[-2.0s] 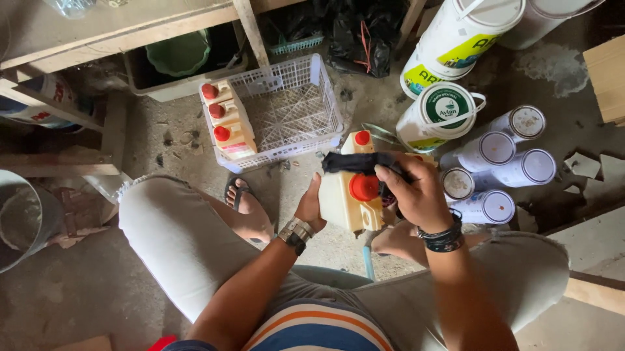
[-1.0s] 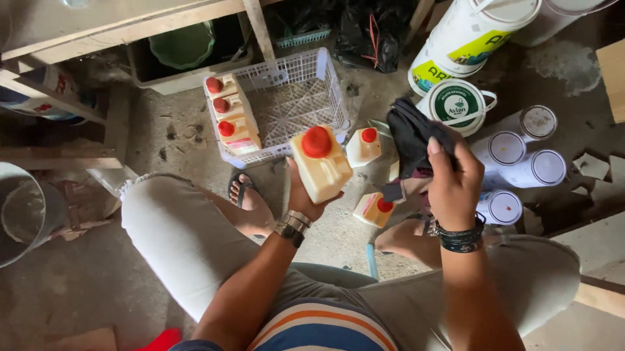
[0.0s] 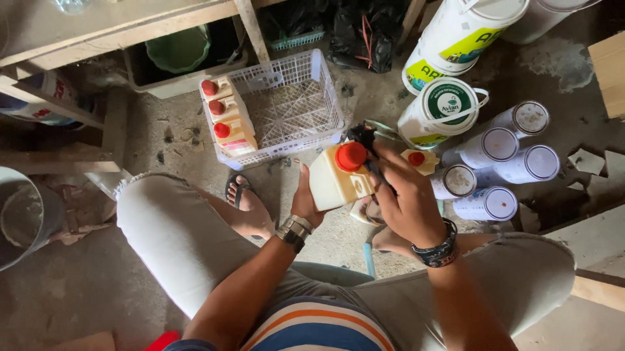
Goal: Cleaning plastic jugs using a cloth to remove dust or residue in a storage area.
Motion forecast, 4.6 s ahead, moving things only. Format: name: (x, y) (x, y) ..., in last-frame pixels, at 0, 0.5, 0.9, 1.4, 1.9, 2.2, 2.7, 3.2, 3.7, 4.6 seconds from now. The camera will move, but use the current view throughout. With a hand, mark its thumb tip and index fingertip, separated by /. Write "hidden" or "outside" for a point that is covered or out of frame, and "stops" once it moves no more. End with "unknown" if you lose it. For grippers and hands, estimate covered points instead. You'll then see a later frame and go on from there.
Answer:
cream plastic jug with red cap: (341, 176) (337, 174) (339, 174) (340, 181) (338, 175) (341, 178) (352, 200) (359, 223) (352, 197) (340, 172)
black and maroon cloth: (367, 146) (369, 165) (399, 192) (361, 153) (372, 178) (391, 205) (383, 184) (386, 196) (372, 166) (375, 161)
left hand: (303, 162)/(331, 165) (299, 156)/(325, 163) (301, 159)/(333, 165) (305, 161)/(339, 170) (300, 160)/(329, 168) (305, 160)/(338, 171) (333, 171)/(364, 195) (349, 191)/(366, 221) (323, 167)/(356, 178) (281, 165)/(319, 154)
right hand: (371, 175)/(365, 161) (377, 184)/(369, 180) (426, 179)/(412, 182) (371, 179)/(362, 148) (373, 187)/(362, 169) (401, 198)/(388, 206) (378, 186)/(367, 169) (405, 213)/(363, 186) (380, 204)/(368, 163) (365, 182)/(372, 168)

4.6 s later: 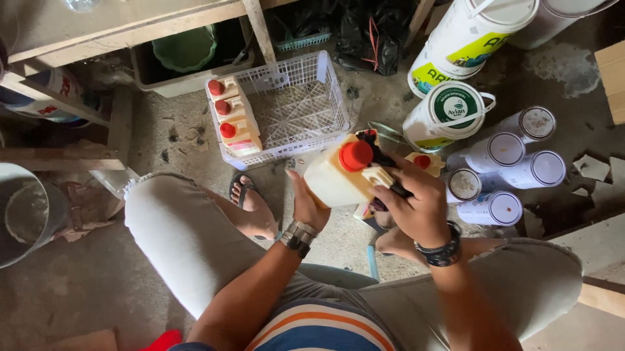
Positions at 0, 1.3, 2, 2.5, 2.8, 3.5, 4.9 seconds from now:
cream plastic jug with red cap: (346, 174) (356, 177) (352, 173) (352, 172) (357, 174) (360, 181) (348, 189)
black and maroon cloth: (383, 164) (405, 149) (388, 190) (371, 196) (352, 178) (352, 180) (387, 184)
left hand: (288, 166)/(325, 155) (320, 173)/(328, 162) (316, 167)/(324, 159) (318, 169)/(328, 162) (322, 171)/(332, 165) (330, 176)/(341, 171) (324, 173)/(342, 174)
right hand: (373, 185)/(380, 171) (394, 167)/(403, 153) (381, 188)/(390, 169) (371, 209)/(368, 202) (369, 197)/(354, 187) (365, 189)/(355, 182) (399, 184)/(392, 172)

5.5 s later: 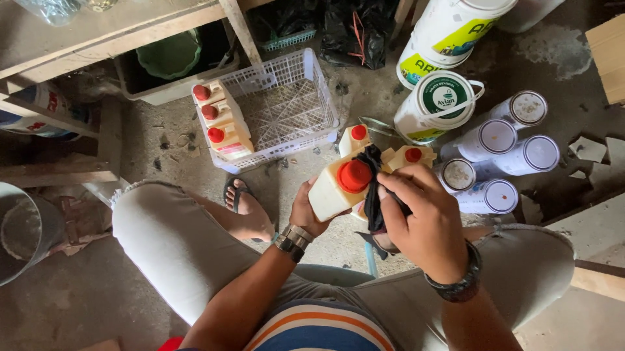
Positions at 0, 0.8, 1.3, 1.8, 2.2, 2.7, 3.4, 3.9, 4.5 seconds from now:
cream plastic jug with red cap: (341, 187) (332, 166) (344, 180) (342, 178) (336, 176) (344, 182) (366, 201) (352, 194) (345, 170)
black and maroon cloth: (376, 187) (417, 189) (418, 176) (384, 182) (383, 211) (404, 181) (414, 194) (396, 174) (432, 94)
left hand: (313, 175)/(332, 175) (303, 170)/(326, 167) (314, 176)/(337, 171) (313, 176)/(330, 174) (301, 173)/(317, 164) (319, 169)/(346, 173) (334, 187)/(345, 189) (347, 239)/(373, 170) (345, 185)/(355, 146)
right hand: (382, 188)/(377, 178) (440, 172)/(425, 157) (438, 166)/(420, 150) (382, 192)/(384, 164) (391, 184)/(379, 170) (419, 171)/(414, 149) (396, 192)/(396, 173) (380, 165)/(383, 148) (474, 55)/(467, 43)

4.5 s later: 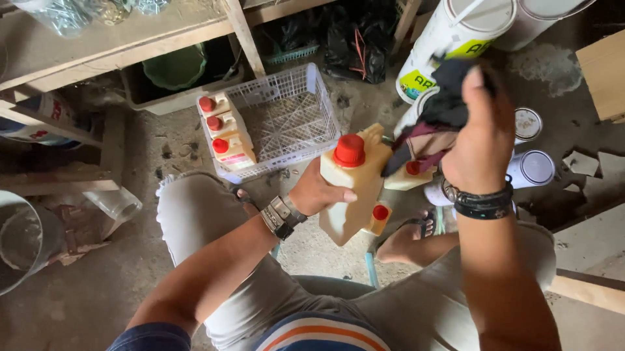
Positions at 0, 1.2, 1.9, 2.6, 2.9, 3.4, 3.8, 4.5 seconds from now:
cream plastic jug with red cap: (353, 183) (341, 138) (341, 140) (339, 144) (336, 148) (316, 113) (328, 118) (327, 119)
black and maroon cloth: (439, 112) (377, 122) (384, 156) (360, 130) (356, 117) (338, 173) (358, 176) (337, 206)
left hand: (354, 197)/(362, 159) (346, 130)/(345, 109) (347, 133)/(345, 112) (354, 129)/(350, 122) (354, 132)/(348, 125) (328, 105)/(317, 107) (345, 125)/(327, 104) (338, 115)/(322, 97)
right hand: (481, 78)/(472, 66) (359, 148)/(380, 95) (408, 133)/(404, 131) (366, 131)/(373, 94) (362, 114)/(364, 79) (333, 184)/(342, 156) (368, 154)/(378, 136) (351, 164)/(359, 156)

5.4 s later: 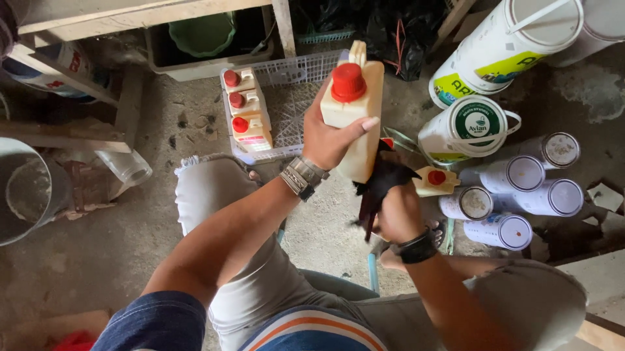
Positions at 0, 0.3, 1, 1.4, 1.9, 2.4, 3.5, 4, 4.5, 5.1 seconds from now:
cream plastic jug with red cap: (355, 112) (371, 129) (366, 160) (343, 128) (356, 153) (363, 166) (323, 121) (340, 124) (353, 159) (341, 129)
black and maroon cloth: (381, 185) (392, 171) (392, 146) (367, 177) (368, 179) (388, 147) (356, 175) (357, 174) (376, 152) (365, 174)
left hand: (379, 124)/(344, 69) (393, 143)/(374, 109) (377, 138)/(380, 124) (336, 110)/(346, 97) (358, 133)/(364, 130) (367, 144)/(370, 142) (287, 109)/(304, 108) (335, 102)/(337, 102) (354, 135)/(360, 120) (326, 111)/(337, 110)
right hand: (389, 174)/(386, 167) (391, 166)/(419, 137) (382, 146)/(409, 103) (355, 207)/(352, 188) (354, 196)/(360, 170) (375, 159)/(399, 122) (343, 205)/(344, 182) (342, 196)/(348, 168) (363, 165)/(382, 129) (353, 193)/(365, 166)

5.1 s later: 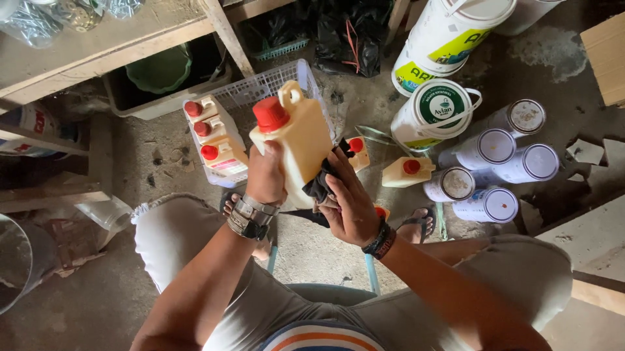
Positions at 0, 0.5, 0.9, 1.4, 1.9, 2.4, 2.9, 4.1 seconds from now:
cream plastic jug with red cap: (294, 143) (288, 144) (297, 149) (318, 170) (302, 151) (307, 155) (318, 166) (294, 144)
black and maroon cloth: (325, 182) (331, 177) (335, 162) (346, 127) (339, 164) (349, 211) (348, 217) (345, 176)
left hand: (270, 130)/(290, 124) (254, 123)/(272, 114) (280, 135)/(297, 125) (324, 162)/(326, 144) (290, 148)/(301, 130) (287, 172)/(312, 138) (288, 193)/(320, 153) (269, 124)/(286, 124)
right hand: (319, 203)/(323, 175) (333, 181)/(343, 151) (340, 159)/(353, 126) (345, 134)/(362, 97) (344, 165)/(355, 132) (346, 160)/(332, 161) (348, 164)/(336, 168) (333, 197)/(352, 157)

